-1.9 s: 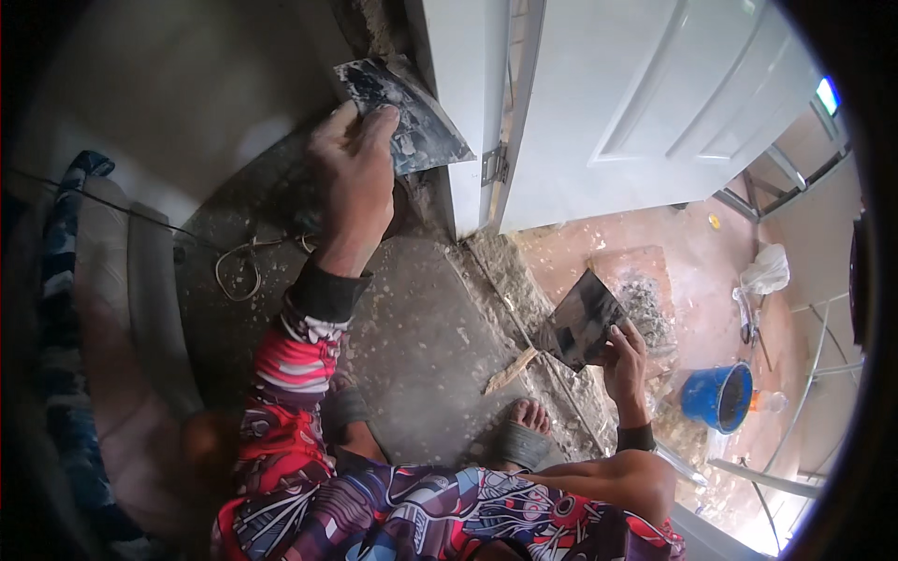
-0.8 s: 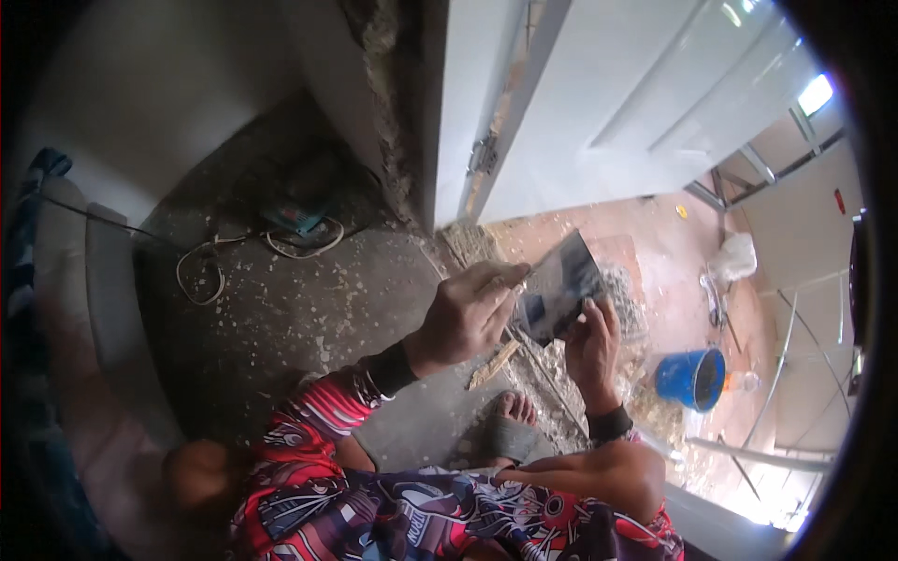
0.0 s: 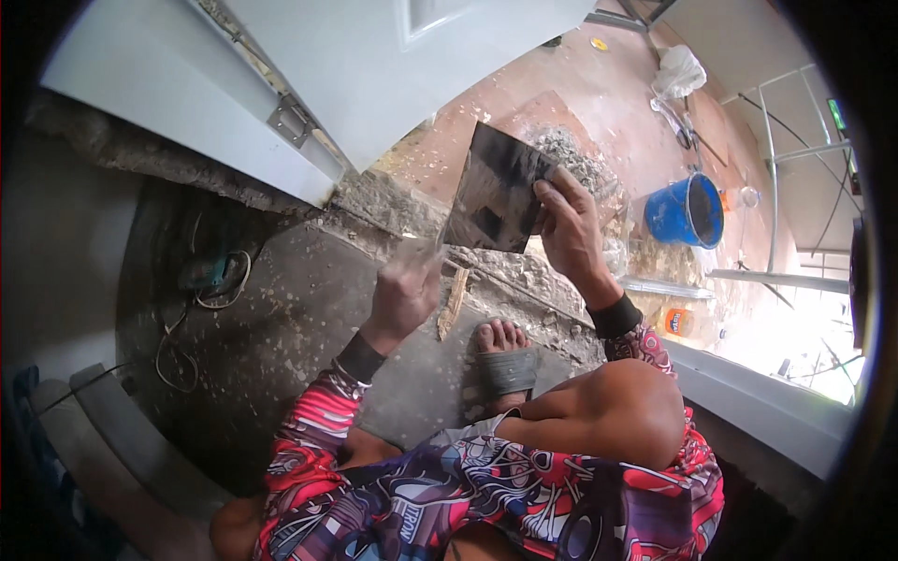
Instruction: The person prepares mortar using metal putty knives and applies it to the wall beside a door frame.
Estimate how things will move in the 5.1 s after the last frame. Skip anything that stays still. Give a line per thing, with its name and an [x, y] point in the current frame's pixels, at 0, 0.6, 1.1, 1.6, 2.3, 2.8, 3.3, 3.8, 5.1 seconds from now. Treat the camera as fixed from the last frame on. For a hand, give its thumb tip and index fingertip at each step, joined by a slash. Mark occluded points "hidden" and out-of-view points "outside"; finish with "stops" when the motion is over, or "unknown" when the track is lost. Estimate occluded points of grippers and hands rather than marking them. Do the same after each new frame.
metal putty knife blade: [443, 236] [445, 199] [442, 197] [438, 197] [466, 206] [459, 187] [486, 192] [468, 219] [440, 194]
metal putty knife blade: [498, 189] [497, 190] [524, 203] [528, 193] [514, 199] [539, 201] [535, 200] [556, 173] [536, 230]
left hand: [436, 253]/[431, 262] [460, 204]/[473, 195] [439, 191]/[442, 209] [449, 194]/[451, 214] [470, 178]/[494, 193] [440, 176]/[439, 186] [479, 212]/[473, 214] [460, 231]/[454, 238] [433, 208]/[432, 189]
right hand: [544, 185]/[534, 185] [533, 188]/[528, 190] [557, 197]/[556, 198] [557, 189]/[557, 194] [545, 193]/[536, 192] [568, 198]/[565, 199] [566, 195]/[557, 192] [591, 176]/[581, 167] [561, 228]/[559, 228]

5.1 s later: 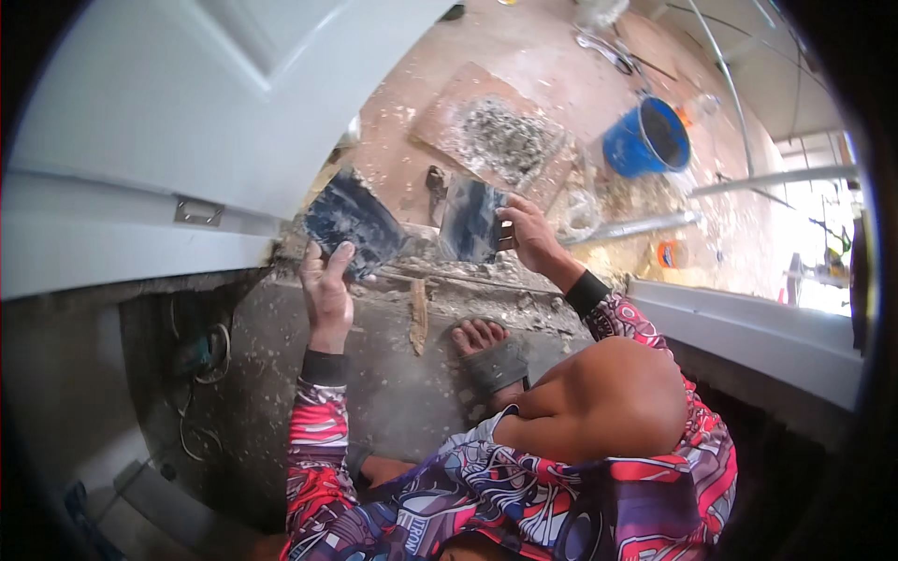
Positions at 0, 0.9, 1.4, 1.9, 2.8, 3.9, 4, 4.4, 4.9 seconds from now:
metal putty knife blade: [354, 224] [479, 126] [481, 147] [490, 157] [519, 122] [496, 120] [496, 116] [492, 75] [532, 86]
metal putty knife blade: [474, 219] [550, 213] [541, 207] [516, 195] [523, 156] [530, 116] [526, 119] [530, 130] [543, 106]
left hand: [350, 242]/[346, 222] [476, 134]/[487, 136] [474, 149]/[474, 150] [482, 164]/[480, 158] [498, 124]/[514, 111] [488, 125]/[489, 114] [486, 121]/[489, 112] [481, 85]/[487, 81] [504, 102]/[528, 80]
right hand: [500, 208]/[498, 208] [561, 214]/[559, 213] [553, 211]/[550, 213] [522, 197]/[521, 192] [538, 163]/[539, 157] [545, 137]/[538, 114] [547, 147]/[537, 123] [545, 138]/[542, 135] [559, 121]/[559, 117]

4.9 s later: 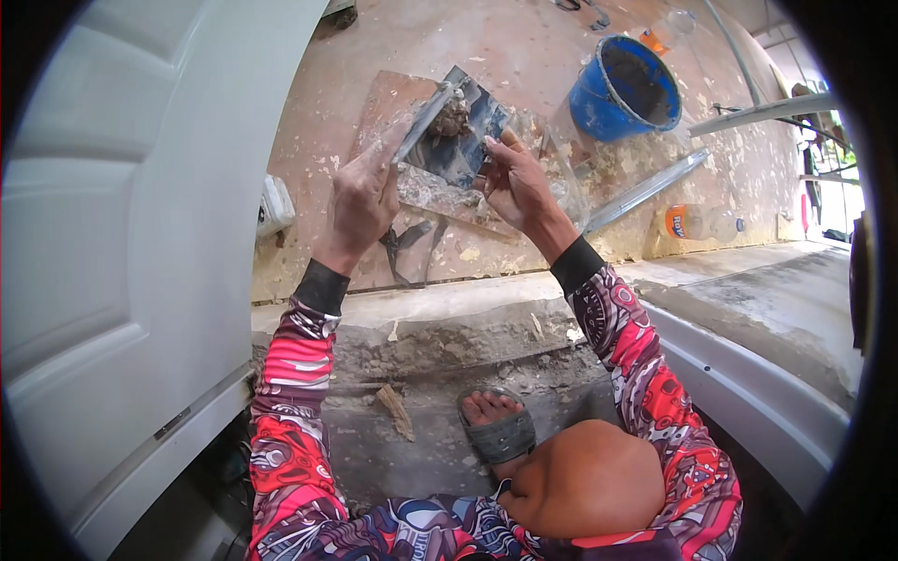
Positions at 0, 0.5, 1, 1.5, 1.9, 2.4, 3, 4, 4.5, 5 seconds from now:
metal putty knife blade: [422, 122] [404, 136] [371, 97] [403, 158] [373, 155] [402, 167] [335, 194] [349, 370] [347, 406] [330, 446]
metal putty knife blade: [459, 128] [472, 122] [475, 130] [470, 106] [478, 144] [453, 152] [465, 180] [352, 317] [341, 331] [341, 337]
left hand: [394, 161]/[410, 120] [370, 174]/[387, 131] [365, 127]/[375, 140] [404, 198]/[395, 199] [344, 155]/[363, 148] [387, 161]/[415, 157] [333, 209]/[340, 204] [345, 407]/[342, 385] [332, 412]/[332, 409] [324, 454]/[332, 451]
right hand: [488, 140]/[487, 134] [506, 134]/[507, 126] [509, 140]/[504, 130] [505, 122]/[498, 105] [512, 149]/[504, 136] [484, 158]/[471, 135] [506, 182]/[496, 170] [377, 318]/[360, 301] [370, 333]/[351, 319] [371, 329]/[354, 327]

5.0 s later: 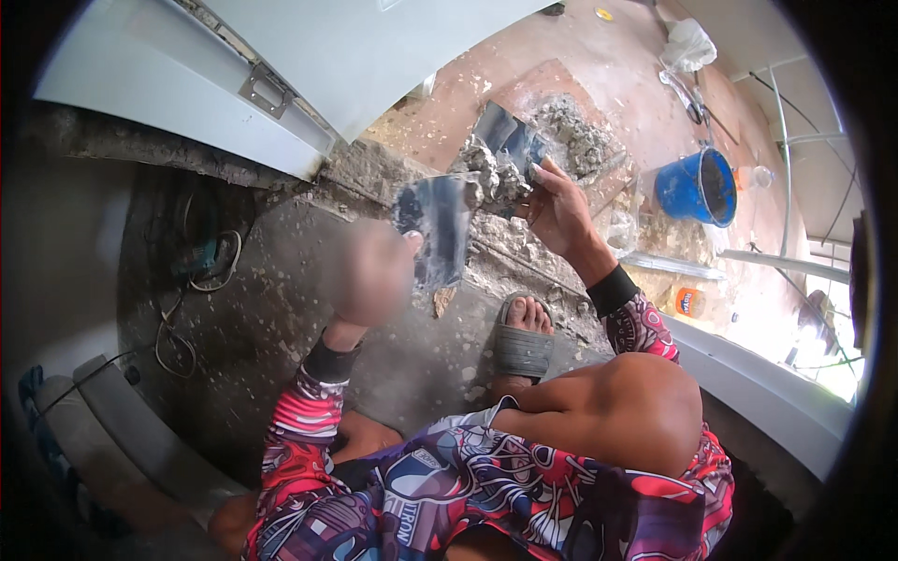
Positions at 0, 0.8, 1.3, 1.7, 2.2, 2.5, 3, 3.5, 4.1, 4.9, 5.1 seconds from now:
metal putty knife blade: [429, 233] [379, 248] [389, 256] [363, 244] [233, 217] [125, 191] [111, 136] [138, 113] [102, 133] [195, 126] [223, 137]
metal putty knife blade: [501, 158] [464, 162] [455, 213] [448, 219] [395, 161] [389, 166] [425, 170] [431, 171] [419, 180] [436, 174] [432, 177]
left hand: [417, 236]/[420, 243] [365, 247]/[375, 248] [369, 239]/[380, 233] [333, 232]/[350, 214] [226, 255]/[231, 213] [145, 222]/[142, 208] [159, 137]/[116, 130] [186, 141]/[157, 116] [148, 155]/[95, 144] [240, 150]/[190, 132] [266, 156]/[220, 138]
right hand: [535, 166]/[521, 157] [507, 174]/[499, 167] [481, 201]/[472, 180] [470, 195]/[447, 183] [431, 139]/[401, 130] [423, 143]/[397, 137] [461, 155]/[431, 145] [471, 158]/[443, 146] [464, 162]/[436, 152] [485, 164]/[451, 148] [473, 159]/[448, 148]

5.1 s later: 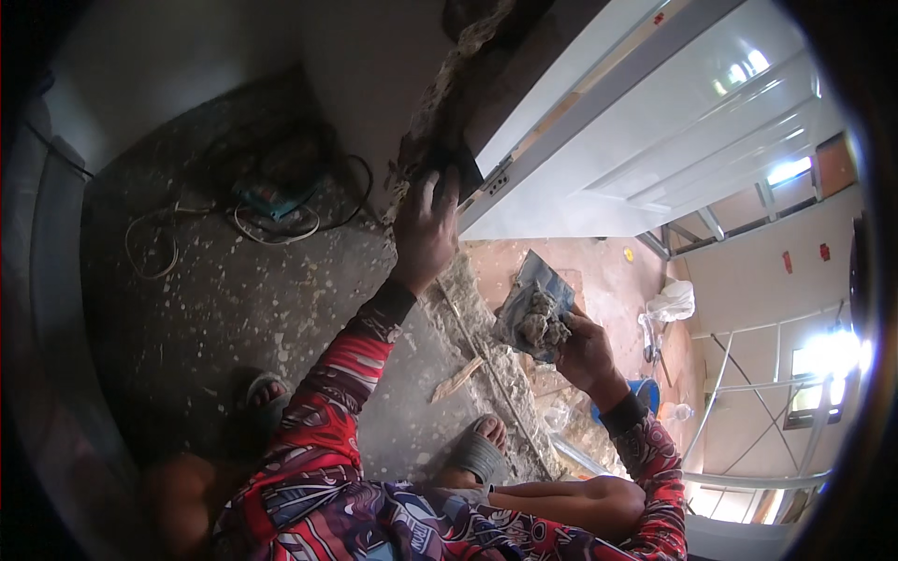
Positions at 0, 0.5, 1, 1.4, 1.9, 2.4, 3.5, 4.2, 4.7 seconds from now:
metal putty knife blade: [446, 168] [419, 224] [467, 305] [481, 333] [485, 334] [465, 216] [489, 83] [462, 97] [479, 59]
metal putty knife blade: [535, 307] [526, 307] [540, 290] [543, 290] [533, 292] stops
left hand: [450, 208]/[452, 170] [409, 262]/[409, 246] [455, 303]/[460, 304] [469, 327]/[478, 324] [474, 320]/[485, 315] [441, 221]/[445, 198] [489, 137]/[508, 93] [449, 142]/[460, 110] [448, 84]/[445, 74]
right hand: [567, 313]/[554, 298] [561, 314]/[547, 300] [568, 300]/[554, 284] [569, 301]/[557, 286] [559, 302]/[550, 292] [555, 298]/[539, 283] [565, 305]/[549, 290] stops

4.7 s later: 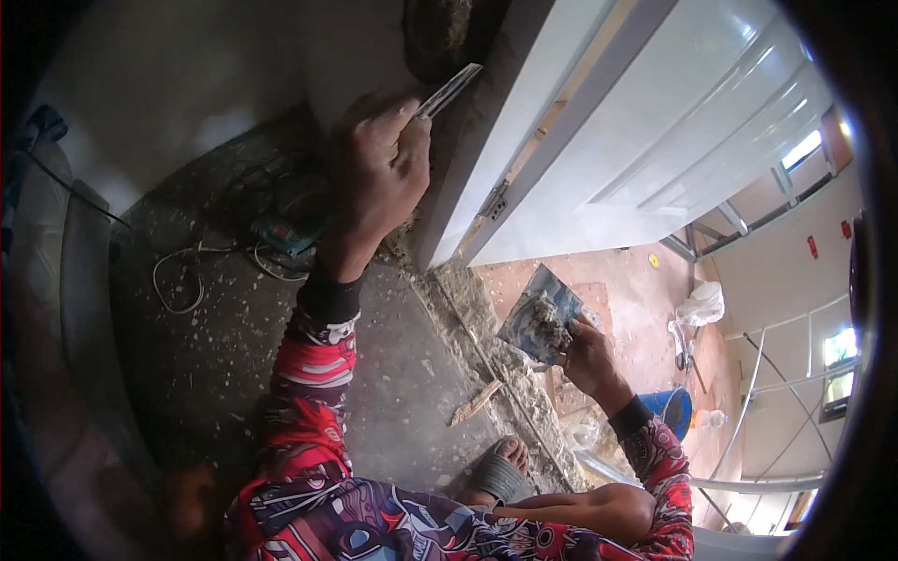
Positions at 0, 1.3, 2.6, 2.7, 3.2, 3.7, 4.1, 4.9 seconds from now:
metal putty knife blade: [446, 93] [485, 320] [490, 304] [491, 316] [526, 343] [535, 341] [538, 348] [442, 93]
metal putty knife blade: [540, 316] [608, 372] [585, 301] [578, 304] [575, 280] [562, 295] [543, 282] [543, 299]
left hand: [419, 124]/[416, 113] [460, 321]/[473, 317] [473, 303]/[474, 302] [479, 311]/[480, 307] [515, 340]/[519, 339] [523, 334]/[530, 324] [524, 339]/[534, 329] [447, 145]/[439, 139]
right hand: [573, 320]/[558, 307] [627, 381]/[614, 365] [618, 317]/[608, 308] [608, 315]/[596, 306] [591, 294]/[579, 293] [574, 311]/[563, 315] [568, 307]/[556, 306] [580, 303]/[560, 299]

